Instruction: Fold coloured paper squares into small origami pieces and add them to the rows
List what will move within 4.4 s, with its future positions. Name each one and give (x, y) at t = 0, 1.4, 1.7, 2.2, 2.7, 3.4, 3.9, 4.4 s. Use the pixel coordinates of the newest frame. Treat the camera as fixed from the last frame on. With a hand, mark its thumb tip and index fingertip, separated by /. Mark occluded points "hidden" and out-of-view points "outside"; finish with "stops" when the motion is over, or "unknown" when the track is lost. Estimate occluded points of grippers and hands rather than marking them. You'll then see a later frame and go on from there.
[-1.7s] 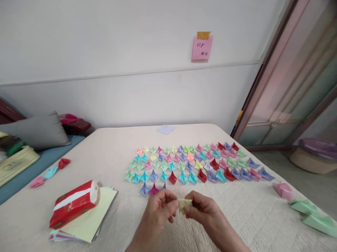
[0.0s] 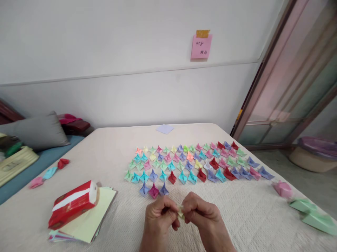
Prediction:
small yellow origami boat: (181, 212) (179, 211) (179, 210) (182, 210) (181, 211) (179, 209) (178, 204) (178, 200)
left hand: (176, 210)/(177, 213) (179, 210)/(178, 220) (178, 207)/(180, 221) (179, 206)/(180, 220) (178, 202)/(176, 218) (177, 198)/(178, 209) (179, 205)/(179, 201) (176, 204)/(181, 203)
right hand: (183, 212)/(185, 220) (178, 212)/(182, 221) (179, 210)/(183, 222) (180, 207)/(186, 220) (178, 210)/(184, 218) (182, 205)/(186, 209) (181, 198)/(181, 207) (181, 205)/(178, 208)

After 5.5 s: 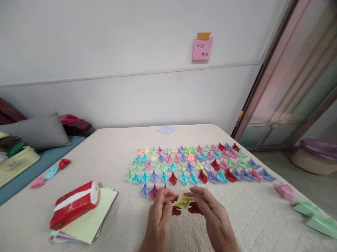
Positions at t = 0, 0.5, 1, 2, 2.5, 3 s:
small yellow origami boat: (183, 202) (179, 206) (172, 202) (182, 199) (173, 194) (174, 197)
left hand: (170, 196)/(175, 197) (165, 189)/(169, 192) (163, 186)/(164, 187) (153, 181)/(153, 177) (147, 180)/(149, 181) (148, 184)/(151, 190)
right hand: (196, 192)/(190, 191) (189, 210)/(183, 199) (185, 213)/(175, 212) (191, 202)/(187, 211) (186, 208)/(176, 205) (189, 208)/(184, 205)

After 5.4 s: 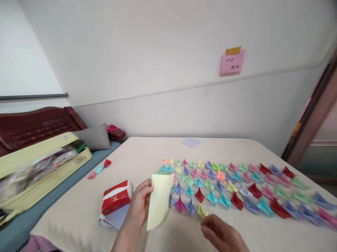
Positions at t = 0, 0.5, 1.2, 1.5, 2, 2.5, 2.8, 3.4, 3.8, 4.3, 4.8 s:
pale yellow paper square: (160, 200) (198, 216) (207, 200) (204, 200) (200, 203) (200, 206) (201, 203) (204, 206) (207, 204) (207, 205) (202, 202)
left hand: (155, 187)/(157, 189) (185, 201)/(188, 198) (189, 201)/(192, 205) (188, 199)/(183, 200) (197, 209)/(198, 204) (198, 213)/(200, 212) (206, 220)/(203, 222) (207, 221)/(196, 209) (205, 213)/(201, 215) (207, 215)/(208, 221) (199, 206)/(200, 217)

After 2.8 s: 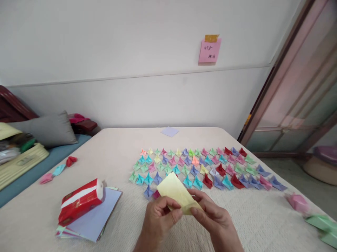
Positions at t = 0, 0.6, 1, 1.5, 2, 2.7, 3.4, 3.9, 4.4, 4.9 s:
pale yellow paper square: (177, 195) (181, 197) (184, 194) (184, 196) (178, 193) (184, 200) (180, 198) (183, 204) (187, 206) (186, 208)
left hand: (182, 209)/(179, 211) (183, 210)/(173, 199) (181, 202)/(178, 204) (183, 204)/(184, 209) (176, 196)/(176, 207) (176, 210)/(180, 202) (177, 202)/(169, 194) (186, 215)/(186, 207) (185, 212)/(185, 205) (187, 213)/(187, 208)
right hand: (192, 205)/(193, 216) (190, 204)/(196, 200) (193, 201)/(197, 194) (190, 200)/(191, 209) (185, 217)/(183, 210) (196, 219)/(195, 201) (189, 207)/(196, 213) (198, 208)/(198, 200) (201, 217)/(193, 211) (198, 217)/(192, 209)

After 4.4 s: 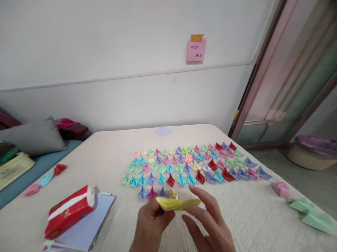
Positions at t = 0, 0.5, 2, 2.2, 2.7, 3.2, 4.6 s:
pale yellow paper square: (177, 204) (176, 207) (176, 223) (178, 219) (175, 207) (171, 208) (176, 211)
left hand: (176, 211)/(176, 203) (178, 211)/(178, 207) (176, 218)/(178, 209) (175, 222)/(180, 213) (169, 204)/(171, 199) (168, 206)/(170, 196) (172, 207)/(167, 185)
right hand: (191, 213)/(183, 209) (188, 214)/(182, 207) (180, 214)/(182, 224) (185, 208)/(188, 218) (188, 201)/(189, 210) (183, 205)/(186, 215) (178, 212)/(174, 197)

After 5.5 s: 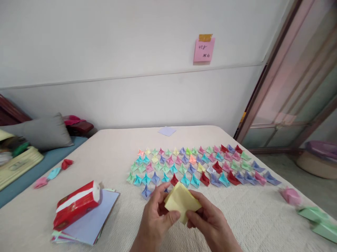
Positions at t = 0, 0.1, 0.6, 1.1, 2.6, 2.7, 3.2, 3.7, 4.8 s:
pale yellow paper square: (182, 202) (182, 202) (183, 204) (186, 210) (183, 218) (183, 216) (183, 212) (183, 210) (178, 201)
left hand: (177, 208)/(169, 184) (178, 210)/(173, 191) (174, 213)/(175, 206) (175, 211)/(179, 212) (181, 211)/(183, 214) (179, 211)/(184, 211) (176, 210)/(182, 210) (174, 216)/(182, 226) (184, 218)/(181, 199)
right hand: (187, 211)/(183, 195) (187, 212)/(182, 196) (187, 208)/(182, 196) (191, 215)/(185, 199) (182, 210)/(182, 214) (183, 210)/(183, 212) (189, 212)/(185, 211) (196, 225)/(189, 225) (191, 213)/(194, 216)

